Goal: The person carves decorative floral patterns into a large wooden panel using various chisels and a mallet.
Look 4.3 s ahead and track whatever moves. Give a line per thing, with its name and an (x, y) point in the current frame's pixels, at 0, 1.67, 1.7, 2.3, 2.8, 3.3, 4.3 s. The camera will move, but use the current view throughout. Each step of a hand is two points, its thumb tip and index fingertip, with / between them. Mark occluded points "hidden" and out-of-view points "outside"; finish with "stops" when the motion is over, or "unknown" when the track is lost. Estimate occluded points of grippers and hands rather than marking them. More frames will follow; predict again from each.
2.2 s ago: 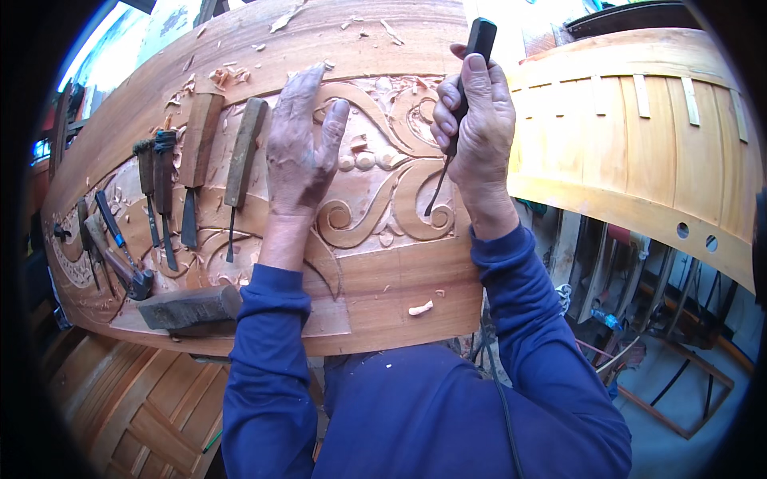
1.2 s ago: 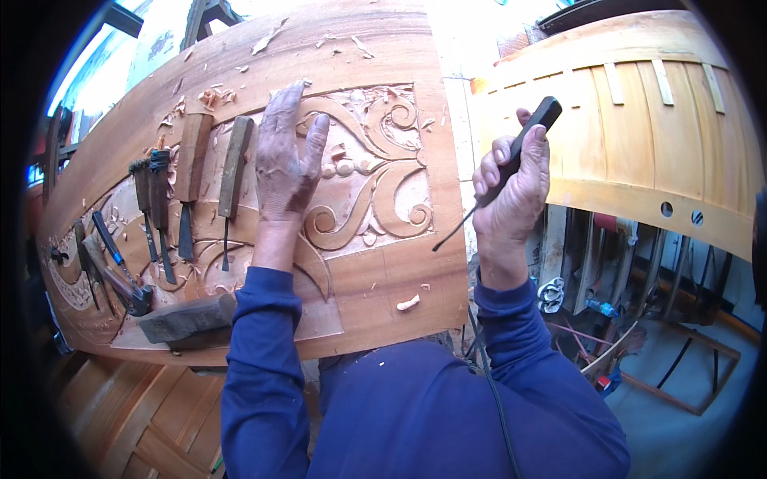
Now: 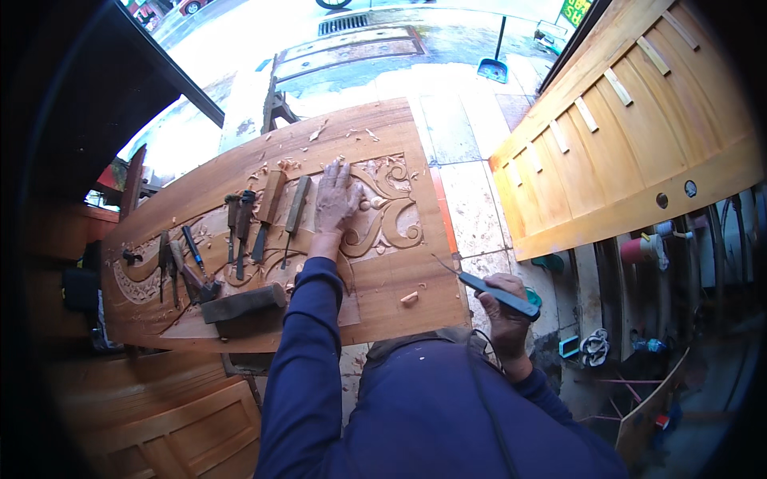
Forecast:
black-handled narrow chisel: (489, 291) (288, 216) stops
wide flat chisel with green-wrapped handle: (243, 230) (253, 222) (253, 221) (392, 276) (457, 264) (418, 235) (421, 224)
left hand: (358, 185)/(344, 164) (253, 232)/(244, 228) (256, 232)/(246, 228) (378, 278)/(393, 265) (417, 250)/(431, 227) (440, 237)/(430, 236) (446, 214)/(428, 227)
right hand: (477, 298)/(487, 282) (437, 292)/(449, 271) (438, 293)/(450, 272) (479, 334)/(477, 302) (458, 297)/(464, 272) (430, 253)/(429, 240) (459, 244)/(445, 244)

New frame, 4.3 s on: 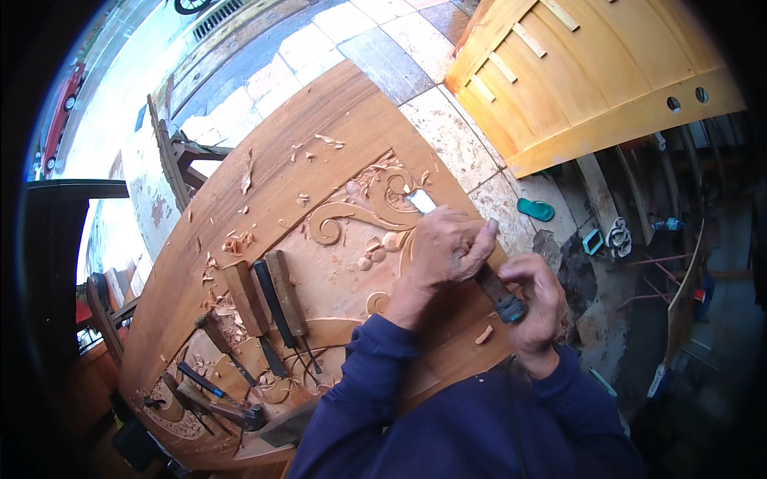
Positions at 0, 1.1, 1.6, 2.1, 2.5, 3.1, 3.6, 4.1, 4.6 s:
wide flat chisel with green-wrapped handle: (467, 257) (467, 254) (461, 257) (460, 272) (545, 173) (372, 112) (370, 114) (371, 121) (371, 122)
left hand: (492, 225)/(471, 250) (504, 243)/(487, 253) (491, 228)/(473, 248) (464, 264)/(457, 244) (408, 176)/(375, 125) (271, 98)/(297, 60) (313, 74)/(323, 53) (330, 73)/(332, 60) (337, 73)/(334, 67)
right hand: (538, 277)/(511, 274) (492, 291)/(485, 266) (483, 272)/(465, 257) (491, 335)/(477, 273) (584, 132)/(546, 117) (369, 69)/(341, 63) (355, 77)/(335, 64) (353, 88)/(340, 65) (360, 96)/(347, 79)

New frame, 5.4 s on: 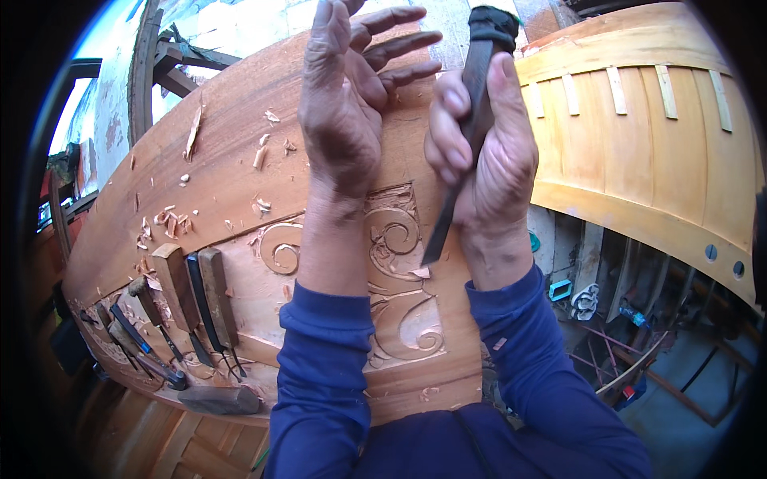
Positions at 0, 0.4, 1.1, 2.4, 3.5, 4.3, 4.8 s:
wide flat chisel with green-wrapped handle: (469, 138) (411, 142) (442, 166) (504, 192) (504, 282) (519, 330) (543, 400)
left hand: (301, 9)/outside (360, 9)/outside (502, 58)/(520, 49) outside outside (250, 13)/outside (290, 0)/outside
right hand: (511, 59)/(461, 84) (437, 76)/(416, 34) (533, 125)/(490, 84) (549, 118)/(506, 154) (642, 266)/(591, 153) (621, 312)/(600, 204) (572, 367)/(599, 333)

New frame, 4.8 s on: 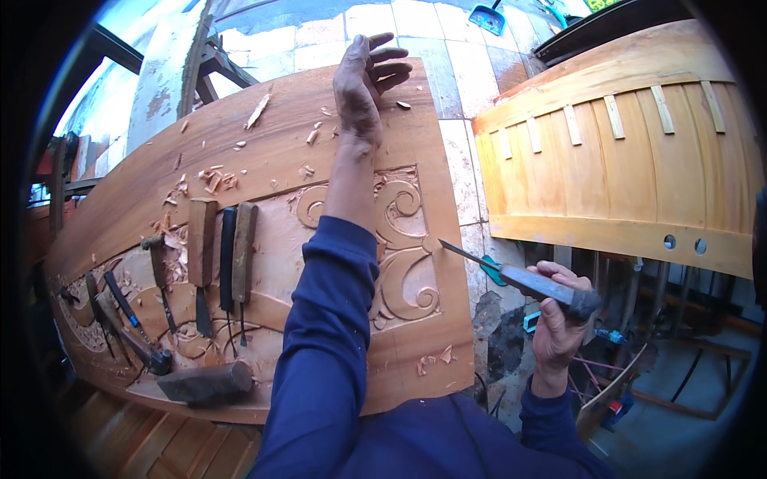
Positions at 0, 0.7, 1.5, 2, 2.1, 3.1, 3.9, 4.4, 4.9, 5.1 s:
wide flat chisel with green-wrapped handle: (527, 281) (472, 345) (283, 300) stops
bent chisel with square wooden handle: (242, 269) (242, 269) (230, 251) (456, 323) (463, 315) (441, 299) (442, 291) (450, 286) (458, 287) (457, 283)
left hand: (354, 39)/(390, 37) (486, 342)/(489, 306) (235, 261)/(217, 256) (445, 330)/(468, 320) (440, 316)/(473, 295) (423, 287)/(448, 261) (428, 288)/(456, 252) (425, 281)/(459, 246) (430, 291)/(458, 264) (426, 289)/(456, 260)
right hand: (548, 299)/(563, 273) (493, 343)/(511, 300) (486, 350)/(492, 315) (470, 350)/(458, 315) (467, 339)/(459, 300) (451, 317)/(444, 283) (451, 309)/(440, 278) (467, 299)/(453, 267) (480, 309)/(464, 279) (480, 303)/(463, 275)

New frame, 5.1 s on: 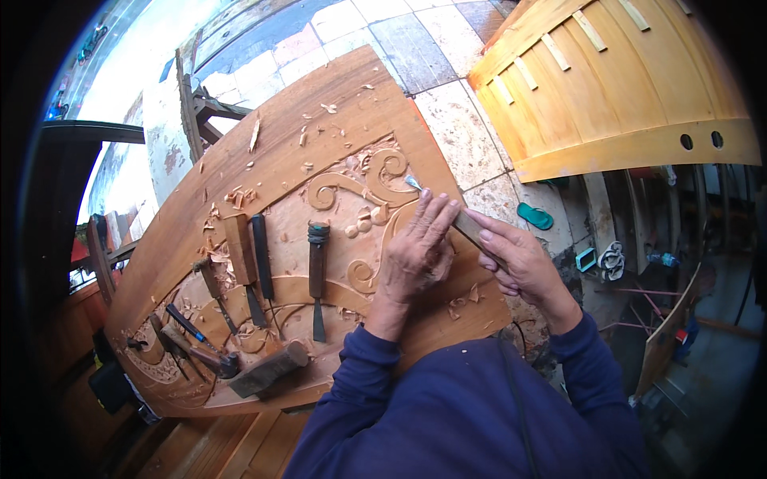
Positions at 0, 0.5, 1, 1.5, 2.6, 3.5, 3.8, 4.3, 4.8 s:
bent chisel with square wooden handle: (461, 223) (470, 247) (409, 95) (373, 109) (445, 136) (450, 139) (429, 191) (451, 137) (453, 136)
left hand: (440, 237)/(454, 202) (447, 241)/(455, 226) (390, 260)/(365, 238) (382, 253)/(351, 231) (389, 249)/(355, 225) stops
right hand: (487, 236)/(468, 215) (523, 271)/(484, 234) (417, 39)/(391, 39) (348, 70)/(334, 77) (477, 105)/(423, 93) (542, 129)/(430, 138) (435, 158)/(412, 176) (536, 128)/(427, 138) (494, 130)/(462, 100)

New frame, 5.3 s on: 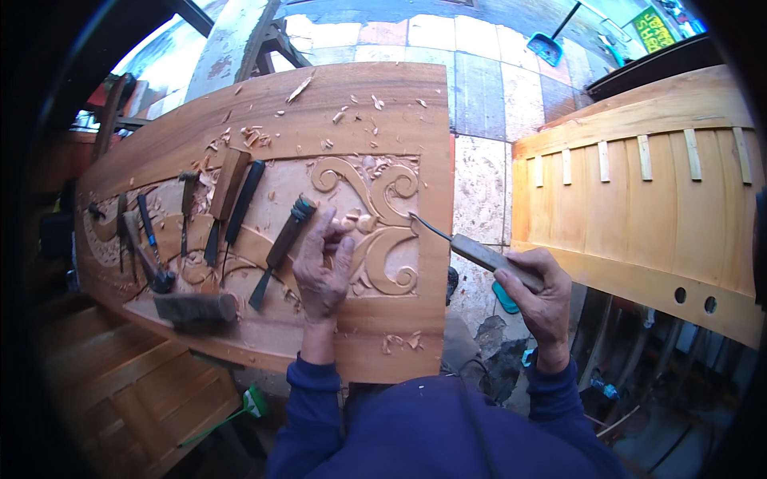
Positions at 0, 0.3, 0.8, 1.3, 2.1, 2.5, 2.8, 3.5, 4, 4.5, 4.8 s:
bent chisel with square wooden handle: (476, 253) (505, 268) (487, 251) (459, 234) (444, 233) (446, 239) (432, 245) (472, 243) (466, 233) (447, 232) (452, 241)
left hand: (350, 240)/(334, 209) (338, 239)/(325, 214) (365, 231)/(354, 210) (488, 217)/(467, 232) (461, 219)/(460, 234) (453, 218)/(454, 235) (441, 226)/(446, 243) (391, 235)/(375, 212) (489, 213)/(473, 226) (465, 214)/(462, 230) (463, 221)/(462, 237)
right hand: (502, 275)/(512, 257) (524, 288)/(514, 268) (510, 274)/(496, 248) (483, 253)/(468, 242) (471, 257)/(455, 237) (468, 261)/(453, 242) (449, 276)/(439, 252) (500, 257)/(479, 233) (490, 244)/(468, 238) (477, 258)/(458, 239) (478, 264)/(459, 245)

